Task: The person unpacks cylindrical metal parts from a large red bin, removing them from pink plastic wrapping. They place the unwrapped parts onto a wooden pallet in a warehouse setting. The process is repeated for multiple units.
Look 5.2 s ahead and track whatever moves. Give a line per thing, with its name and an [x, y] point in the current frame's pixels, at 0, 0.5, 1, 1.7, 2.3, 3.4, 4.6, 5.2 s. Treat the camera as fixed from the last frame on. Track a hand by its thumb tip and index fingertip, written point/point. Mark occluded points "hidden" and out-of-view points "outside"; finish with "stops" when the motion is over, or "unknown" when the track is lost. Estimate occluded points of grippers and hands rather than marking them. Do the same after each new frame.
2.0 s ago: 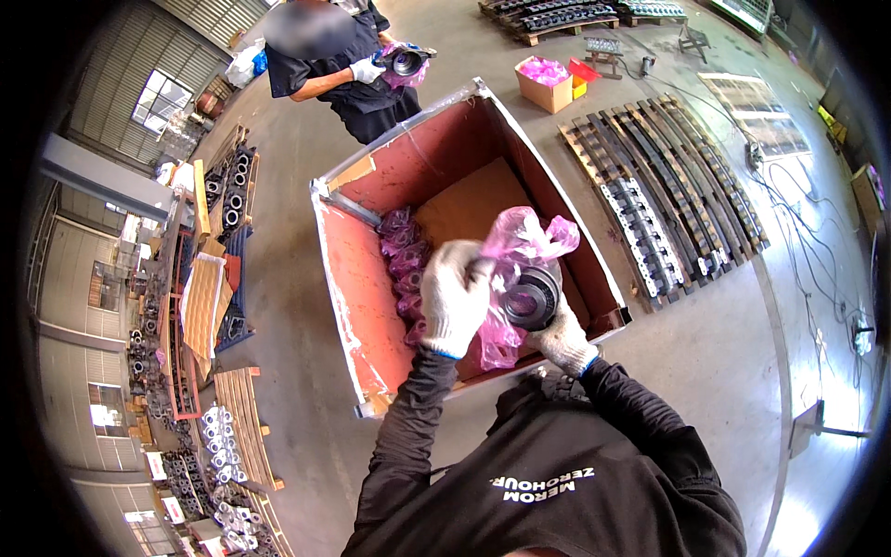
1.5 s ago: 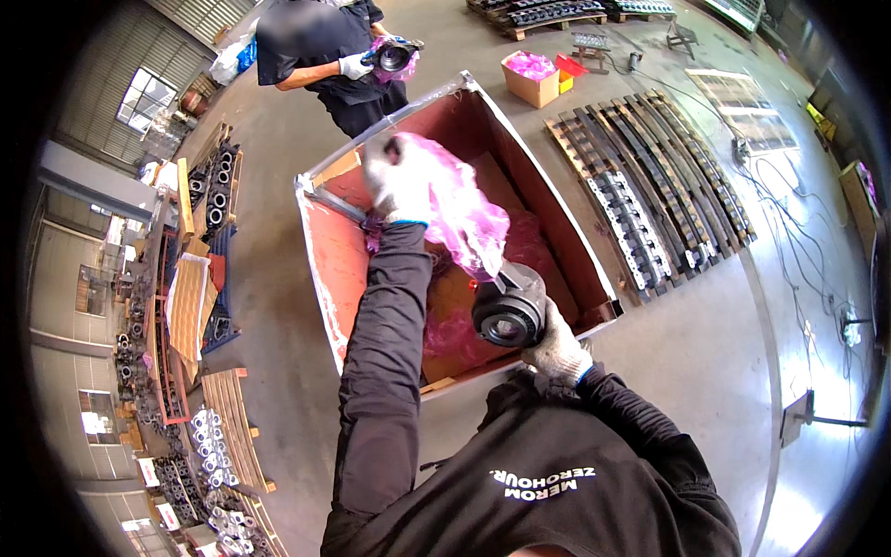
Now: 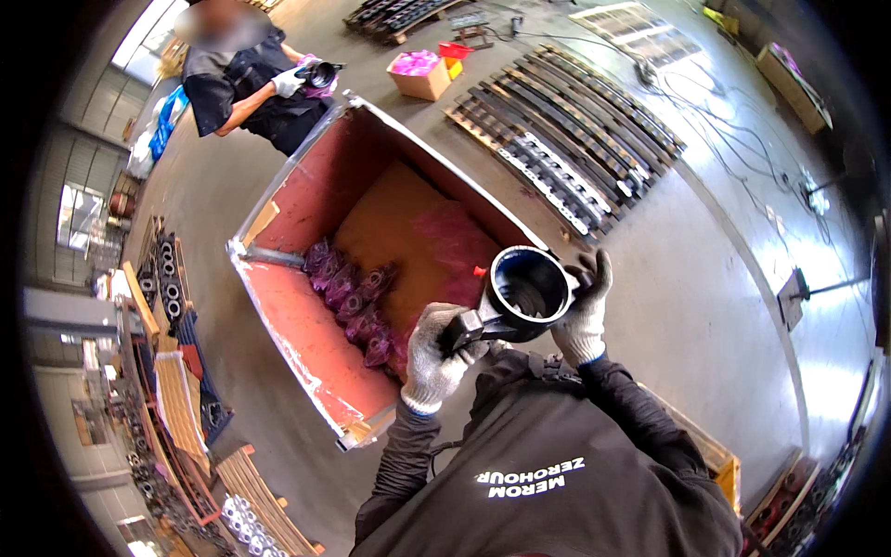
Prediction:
black cylindrical metal part with flanges: [526, 292] [629, 277] [657, 225] [650, 170] [660, 176] [617, 181] stops
left hand: [488, 341]/[468, 322] [588, 318]/[579, 291] [620, 257]/[612, 233] [630, 192]/[615, 180] [652, 183]/[646, 186] [610, 188]/[608, 195] stops
right hand: [544, 294]/[593, 253] [647, 283]/[690, 254] [689, 242]/[720, 211] [680, 173]/[679, 154] [670, 160]/[664, 164] [626, 169]/[625, 172] [634, 178]/[630, 180] [636, 179]/[632, 180]

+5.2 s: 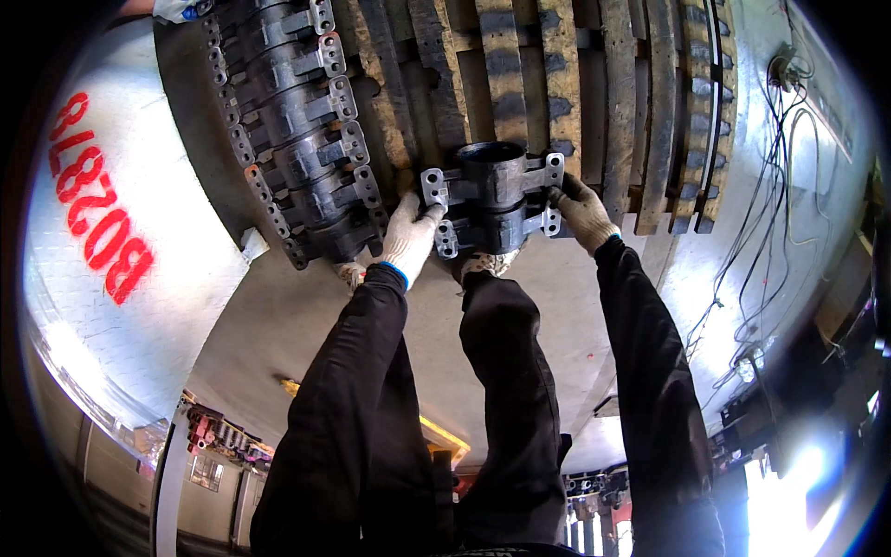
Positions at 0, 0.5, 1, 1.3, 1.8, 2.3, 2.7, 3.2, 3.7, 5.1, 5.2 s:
left hand: [442, 207]/[430, 197] [445, 211]/[436, 201] [447, 225]/[441, 216] [447, 220]/[440, 211] [438, 209]/[430, 211] [448, 213]/[435, 216] [447, 213]/[434, 214] [449, 213]/[437, 211] [444, 206]/[436, 207] [330, 338]/[330, 337] [302, 375]/[302, 367]
right hand: [551, 191]/[545, 176] [552, 191]/[548, 178] [551, 194]/[550, 182] [553, 191]/[549, 183] [550, 194]/[547, 185] [554, 193]/[551, 182] [555, 192]/[553, 176] [554, 191]/[555, 177] [552, 194]/[554, 179] [545, 417]/[552, 405] [527, 460]/[535, 450]

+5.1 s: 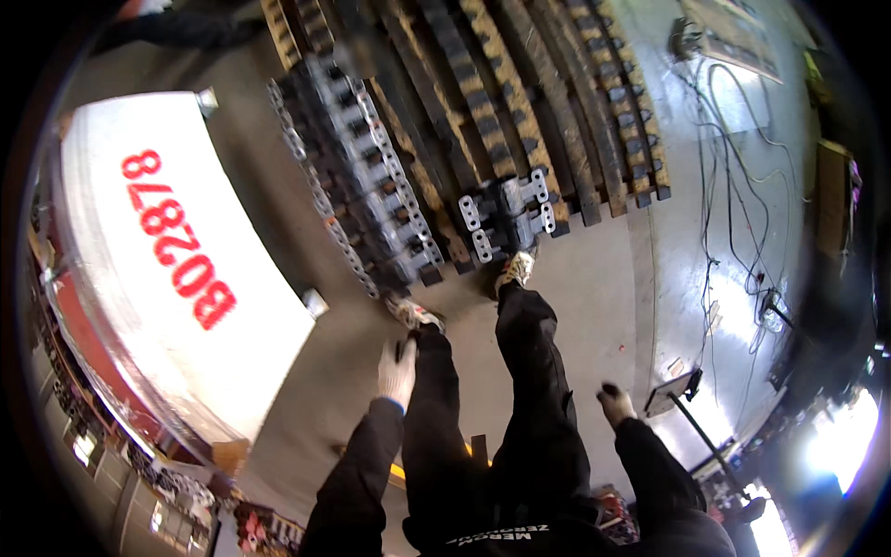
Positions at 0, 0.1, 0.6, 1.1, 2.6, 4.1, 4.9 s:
black cylindrical metal part with flanges: hidden hidden hidden hidden [129, 414] [177, 336] [179, 342]
pink plastic bag: hidden hidden hidden hidden [129, 414] [178, 338] [178, 340]
left hand: [408, 343]/[405, 347] [388, 375]/[385, 375] [332, 476]/[332, 464] [370, 510]/[370, 507] [209, 484]/[205, 477] [194, 353]/[187, 334] [203, 353]/[200, 349]
right hand: [596, 393]/[600, 384] [593, 440]/[598, 430] [572, 430]/[574, 417] [560, 404]/[561, 384] [192, 371]/[188, 338] [298, 401]/[317, 387] [331, 388]/[339, 375]

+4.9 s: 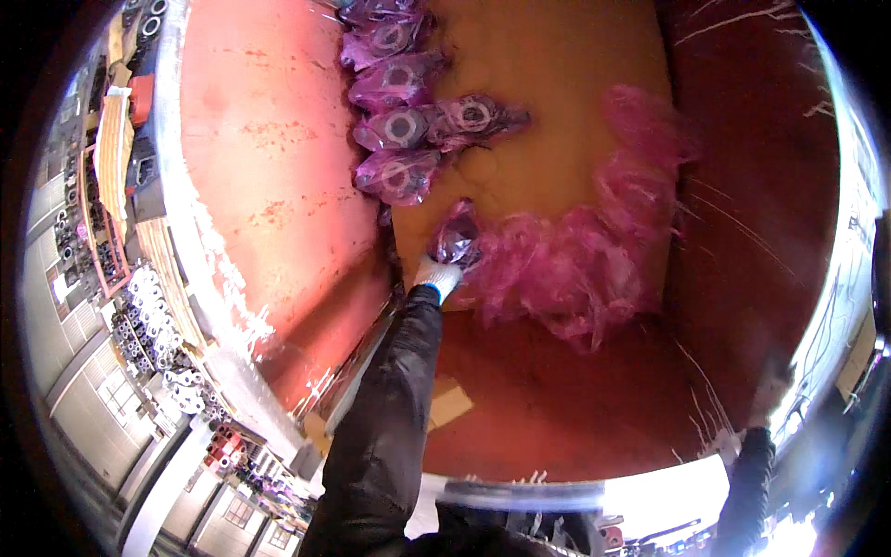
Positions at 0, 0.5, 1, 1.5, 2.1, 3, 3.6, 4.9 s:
black cylindrical metal part with flanges: [457, 242] [532, 373] outside outside hidden outside outside outside
pink plastic bag: [457, 240] [530, 370] outside outside hidden outside outside outside
left hand: [455, 272]/[430, 262] [478, 353]/[481, 325] outside unknown
right hand: [771, 366]/[785, 357] [754, 338]/[768, 322] [700, 466]/[667, 432] [774, 529]/[773, 543] unknown

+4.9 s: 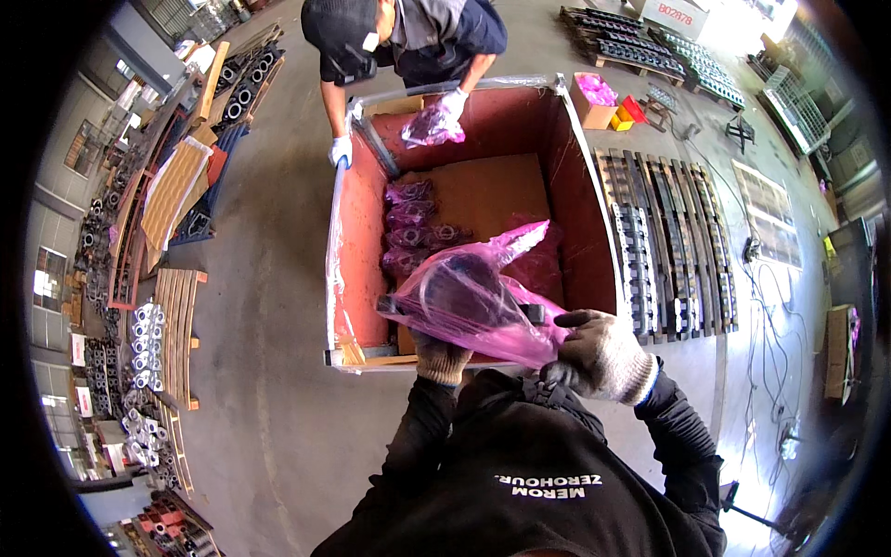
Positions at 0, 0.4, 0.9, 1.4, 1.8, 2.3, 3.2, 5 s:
black cylindrical metal part with flanges: [461, 292] [455, 285] [475, 295] [535, 292] [555, 290] [548, 316] [583, 343] [715, 381]
pink plastic bag: [476, 299] [455, 292] [485, 310] [515, 290] [530, 285] [545, 236] [489, 271] hidden
left hand: [406, 314]/[438, 291] [410, 319]/[443, 292] [417, 316]/[452, 291] [485, 279]/[491, 256] [498, 265]/[491, 262] [520, 162]/[514, 162] [484, 279]/[466, 254] [708, 335]/[701, 345]
right hand: [548, 378]/[565, 367] [491, 358]/[488, 341] [552, 348]/[532, 302] [536, 359]/[524, 351] [558, 357]/[542, 352] [537, 371]/[538, 358] [571, 408]/[565, 397] [731, 409]/[728, 399]

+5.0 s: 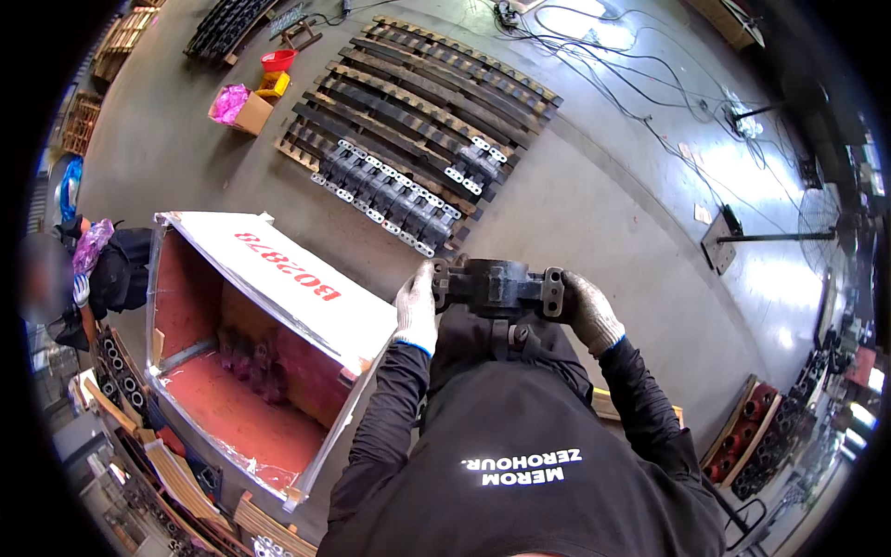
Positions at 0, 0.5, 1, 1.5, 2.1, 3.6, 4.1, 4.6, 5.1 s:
black cylindrical metal part with flanges: [497, 288] [495, 208] [518, 185] [462, 148] [453, 155] stops
left hand: [426, 263]/[441, 267] [428, 206]/[439, 214] [490, 205]/[490, 209] [442, 162]/[441, 172] [438, 169]/[440, 180] [447, 171]/[450, 179] stops
right hand: [561, 289]/[550, 276] [556, 202]/[545, 190] [539, 157]/[536, 160] [475, 128]/[473, 129] [469, 138]/[465, 138] [479, 140]/[480, 142] stops

